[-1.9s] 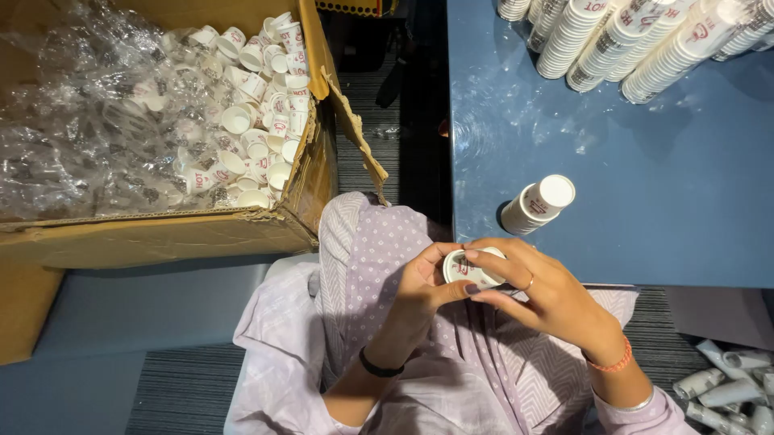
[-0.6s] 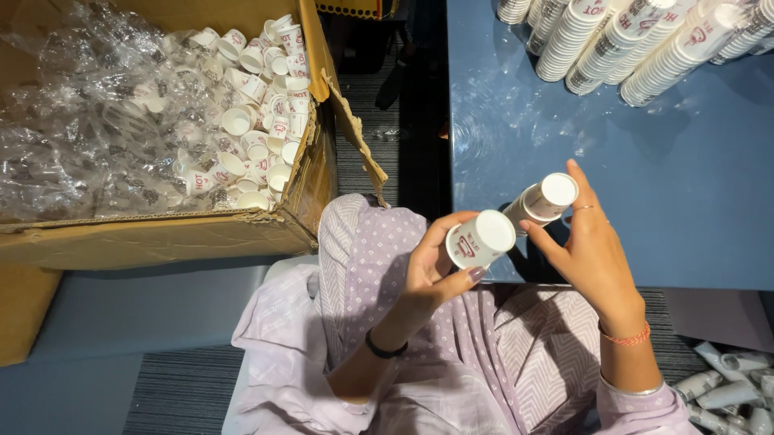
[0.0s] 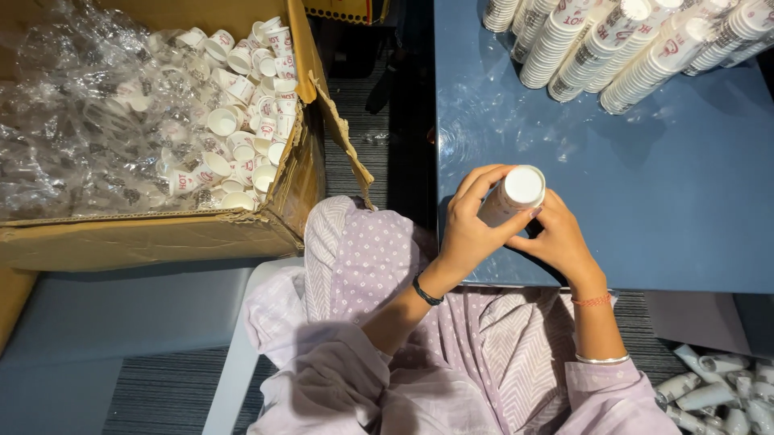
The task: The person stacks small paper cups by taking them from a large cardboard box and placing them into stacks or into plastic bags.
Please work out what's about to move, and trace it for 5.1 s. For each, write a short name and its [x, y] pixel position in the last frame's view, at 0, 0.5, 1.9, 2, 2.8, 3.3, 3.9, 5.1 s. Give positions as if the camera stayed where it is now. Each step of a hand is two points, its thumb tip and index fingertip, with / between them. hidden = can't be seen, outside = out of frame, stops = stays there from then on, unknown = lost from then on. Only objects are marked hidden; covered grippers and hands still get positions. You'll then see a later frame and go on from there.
bunch of white paper cups: hidden hidden hidden hidden [243, 53] [393, 155] [441, 245] [449, 252]
left hand: [533, 207]/[514, 168] [469, 178]/[449, 126] [299, 143]/[287, 98] [293, 141]/[287, 98] [244, 64]/[232, 20] [377, 197]/[392, 184] [424, 262]/[447, 228] [432, 265]/[467, 231]
right hand: [506, 234]/[516, 192] [498, 234]/[512, 195] [501, 226]/[516, 197] [501, 227]/[516, 200] [519, 227]/[532, 195] [487, 274]/[510, 251] [465, 292]/[456, 245] [539, 195]/[553, 170]

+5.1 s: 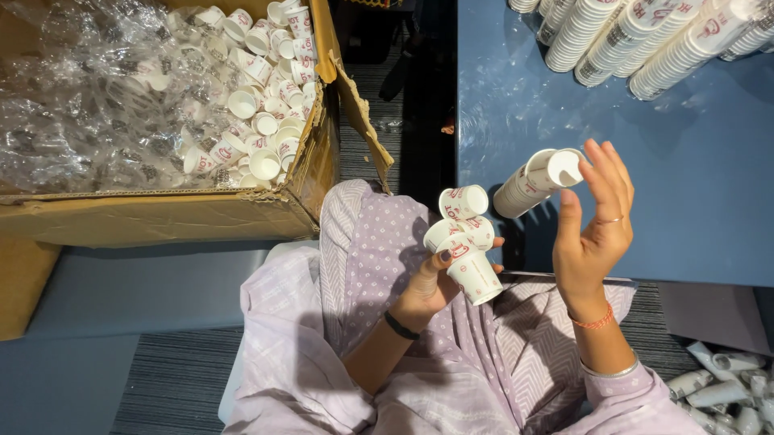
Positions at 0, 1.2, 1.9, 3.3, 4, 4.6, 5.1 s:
bunch of white paper cups: [464, 242] [434, 221] [486, 277] [465, 243] [486, 262] [475, 249] [488, 263]
white paper cup: [479, 283] [500, 244] [554, 166] [554, 166] hidden hidden hidden
white paper cup: hidden hidden hidden [531, 239] [554, 157] [547, 164] hidden
white paper cup: hidden hidden hidden [465, 247] [486, 266] [613, 190] [554, 164]
left hand: [447, 255]/[482, 222] [432, 241]/[444, 207] [477, 329]/[494, 261] [468, 260]/[465, 219] [489, 281]/[488, 242] [486, 268]/[480, 228] [496, 278]/[500, 249]
right hand: [562, 186]/[579, 159] [495, 268]/[510, 234] [490, 266]/[504, 220] [524, 264]/[530, 225] [557, 185]/[576, 151] [570, 215]/[612, 184] [558, 176]/[566, 163]

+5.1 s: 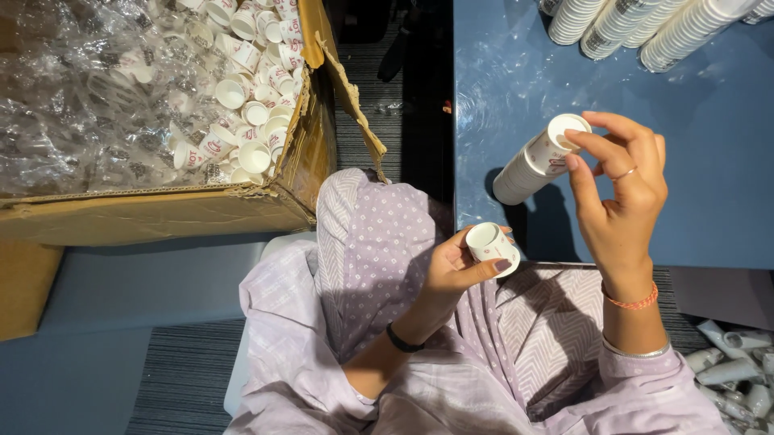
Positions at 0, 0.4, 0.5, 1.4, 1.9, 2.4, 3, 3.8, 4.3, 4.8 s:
bunch of white paper cups: [492, 248] [512, 177] [555, 145] [574, 140] [574, 140] [574, 140] [574, 140] hidden hidden hidden
clear plastic sleeve: hidden hidden hidden hidden hidden [371, 131] [455, 242] [496, 113] [649, 81] [570, 84]
left hand: [501, 264]/[504, 233] [528, 201]/[504, 151] [572, 170]/[545, 120] [275, 98]/[256, 82] [190, 95]/[185, 87] [269, 109]/[268, 107] [388, 169]/[410, 114] [502, 173]/[484, 149] [533, 100]/[542, 81] [494, 143]/[504, 127]
right hand: [565, 153]/[574, 139] [665, 151]/[653, 125] [679, 149]/[663, 132] unknown

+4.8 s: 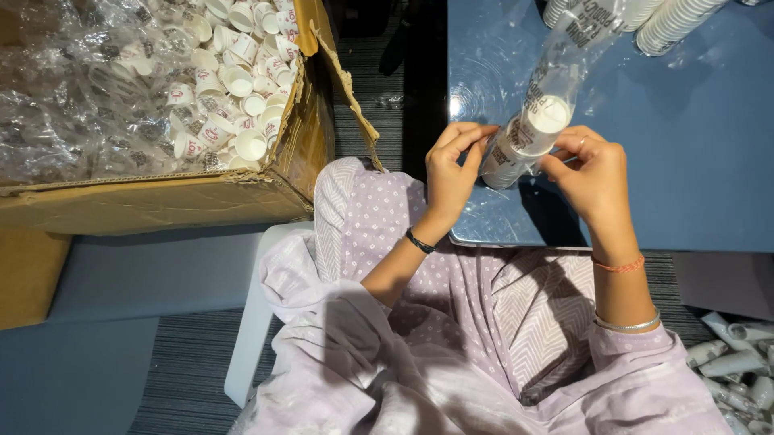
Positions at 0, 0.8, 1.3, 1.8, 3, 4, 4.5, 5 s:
stack of white paper cups: [522, 144] [498, 117] [510, 122] [508, 140] [488, 143] [471, 171] [463, 154] [524, 165]
clear plastic sleeve: [554, 82] [495, 96] [508, 115] [510, 140] [490, 143] [470, 169] [462, 152] [524, 165]
left hand: [483, 141]/[492, 125] [501, 143]/[472, 90] [536, 195]/[491, 123] [529, 199]/[525, 180] [497, 188]/[482, 169] [434, 149]/[436, 125] [502, 192]/[477, 146] [511, 207]/[492, 141]
right hand: [543, 158]/[542, 140] [506, 202]/[517, 114] [547, 162]/[549, 130] [550, 154]/[561, 163] [510, 176]/[515, 150] [526, 174]/[529, 170] [509, 176]/[530, 179] [509, 193]/[523, 151]

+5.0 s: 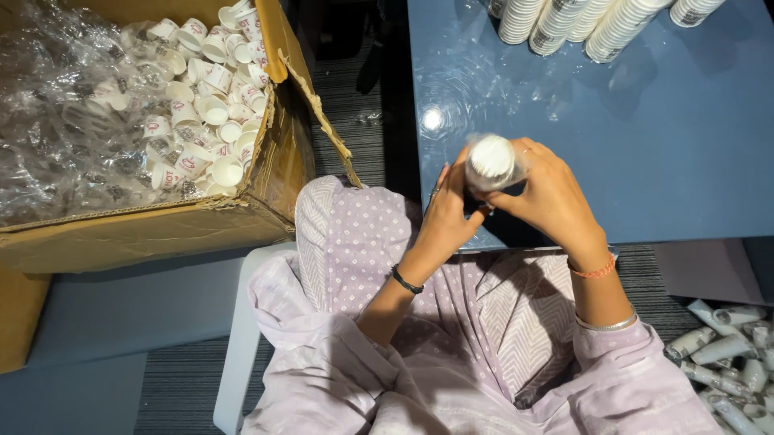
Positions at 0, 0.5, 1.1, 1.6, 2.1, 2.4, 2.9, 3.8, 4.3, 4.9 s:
stack of white paper cups: [493, 167] [598, 53] [593, 37] stops
clear plastic sleeve: [493, 167] [598, 53] [593, 37] stops
bunch of white paper cups: hidden hidden hidden hidden hidden hidden hidden hidden [259, 82] [440, 219]
white paper cup: hidden hidden hidden hidden hidden hidden hidden hidden [260, 119] [422, 249]
left hand: [489, 209]/[466, 147] [496, 207]/[478, 156] [492, 202]/[489, 183] [436, 165]/[438, 151] unknown
right hand: [484, 195]/[495, 154] [564, 79]/[620, 61] [513, 118]/[564, 70] [471, 161]/[479, 137] [476, 167]/[484, 146] [475, 171]/[484, 150] [476, 170]/[484, 145] [479, 173]/[486, 149] [481, 174]/[488, 149] [488, 198]/[483, 173]

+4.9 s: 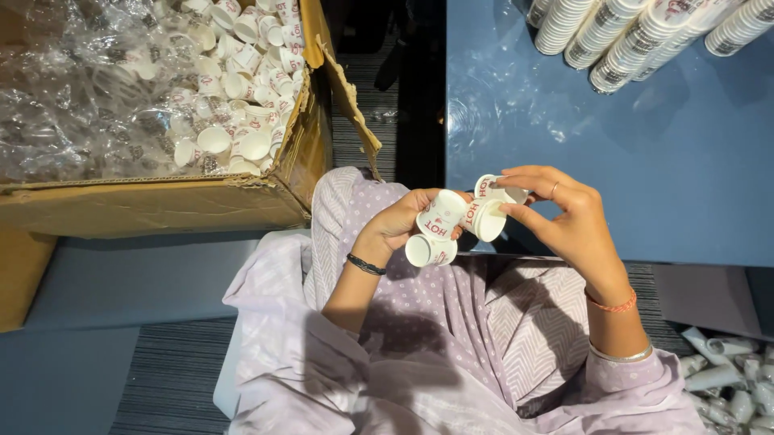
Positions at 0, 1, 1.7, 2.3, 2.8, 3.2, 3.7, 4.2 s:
bunch of white paper cups: [452, 221] [436, 214] [441, 215] [453, 224] [446, 220] [453, 218] [448, 194] [460, 195]
white paper cup: [498, 191] [546, 170] [523, 182] hidden hidden hidden hidden hidden
white paper cup: hidden [460, 197] [466, 199] [509, 196] [534, 176] [519, 184] hidden hidden
white paper cup: [429, 250] [427, 241] [431, 241] [450, 246] [444, 241] [454, 239] [506, 201] [531, 165]
left hand: [449, 209]/[467, 200] [435, 205]/[447, 185] [439, 210]/[449, 186] [457, 218]/[467, 191] [450, 218]/[458, 188] [453, 220]/[459, 187] [448, 208]/[450, 183] [461, 206]/[463, 183]
right hand: [504, 205]/[501, 180] [537, 192]/[559, 149] [523, 205]/[530, 167] [512, 218]/[510, 178] [531, 197]/[539, 158] [526, 213]/[523, 166] [521, 215]/[525, 193] [541, 173]/[544, 158]

